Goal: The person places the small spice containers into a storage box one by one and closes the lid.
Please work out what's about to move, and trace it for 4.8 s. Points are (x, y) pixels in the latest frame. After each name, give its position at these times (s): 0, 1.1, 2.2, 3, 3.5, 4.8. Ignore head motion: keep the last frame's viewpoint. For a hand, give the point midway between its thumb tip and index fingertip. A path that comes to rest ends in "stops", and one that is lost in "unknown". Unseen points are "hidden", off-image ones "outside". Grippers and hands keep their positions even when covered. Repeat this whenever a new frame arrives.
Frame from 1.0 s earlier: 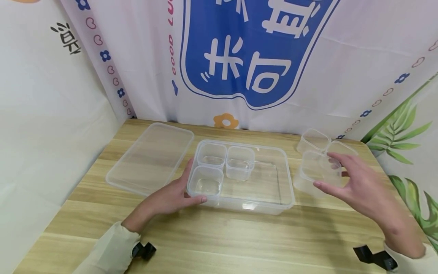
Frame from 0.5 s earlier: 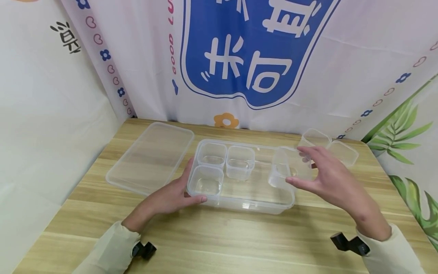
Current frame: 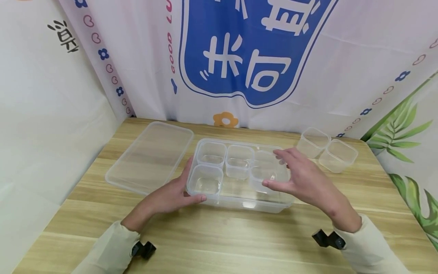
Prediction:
small clear plastic container: (268, 170) (246, 179) (240, 183) stops
right hand: (263, 167) (241, 176) (236, 179) (234, 180) (238, 180) (301, 158)

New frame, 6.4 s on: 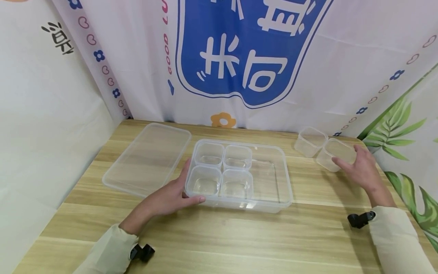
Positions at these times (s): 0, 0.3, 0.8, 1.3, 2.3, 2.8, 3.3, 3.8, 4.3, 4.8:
small clear plastic container: (335, 155) (335, 155) (335, 156) (336, 156) (338, 152) (322, 150) (304, 148) (290, 149) (277, 150) (269, 155)
right hand: (339, 150) (339, 151) (335, 156) (335, 158) (338, 149) (323, 148) (306, 146) (291, 145) (278, 147) (269, 151)

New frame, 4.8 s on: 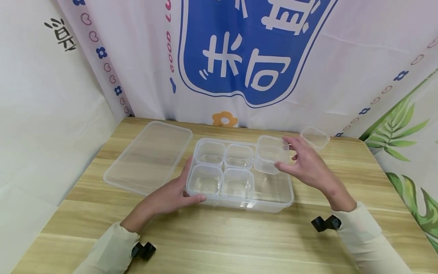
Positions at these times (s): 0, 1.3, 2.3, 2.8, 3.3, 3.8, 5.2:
small clear plastic container: (271, 155) (269, 162) stops
right hand: (271, 151) (269, 159) (269, 159) (269, 158) (278, 151) (308, 138) (312, 140)

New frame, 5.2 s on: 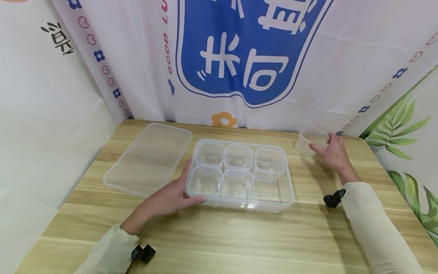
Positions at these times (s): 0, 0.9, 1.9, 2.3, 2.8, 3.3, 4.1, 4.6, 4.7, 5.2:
small clear plastic container: (312, 142) (312, 142) (319, 143) (318, 143) (309, 151) (295, 160) (276, 177) (274, 182) stops
right hand: (312, 139) (313, 139) (320, 137) (319, 139) (311, 148) (296, 159) (277, 173) (273, 179) stops

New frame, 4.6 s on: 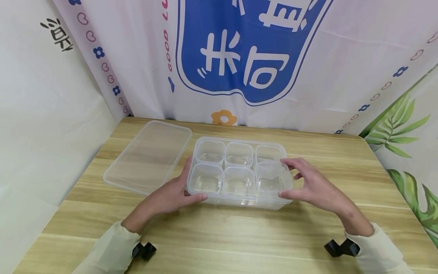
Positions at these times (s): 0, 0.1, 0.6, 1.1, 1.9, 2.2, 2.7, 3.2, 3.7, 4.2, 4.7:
translucent rectangular box lid: (149, 157) (149, 157) (149, 157) (149, 157) (149, 157) (149, 157) (149, 157) (149, 156) (150, 156) (151, 149) (172, 146)
left hand: (193, 173) (193, 173) (193, 173) (193, 173) (192, 174) (187, 172) (164, 165) (161, 180) (158, 180) (152, 169) (146, 160)

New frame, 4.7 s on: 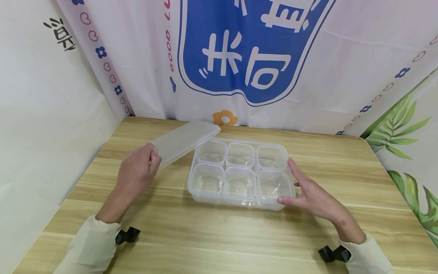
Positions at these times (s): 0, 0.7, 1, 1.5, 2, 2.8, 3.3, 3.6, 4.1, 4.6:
translucent rectangular box lid: (174, 145) (174, 142) (174, 142) (176, 139) (192, 131) (226, 151) (235, 155) (238, 156) (248, 152) (246, 159)
left hand: (147, 159) (162, 159) (161, 157) (160, 154) (172, 154) (203, 177) (209, 182) (210, 179) (192, 154) (188, 153)
right hand: (278, 177) (278, 176) (278, 176) (278, 176) (279, 162) (278, 148) (275, 153) (280, 153) (292, 154) (290, 160)

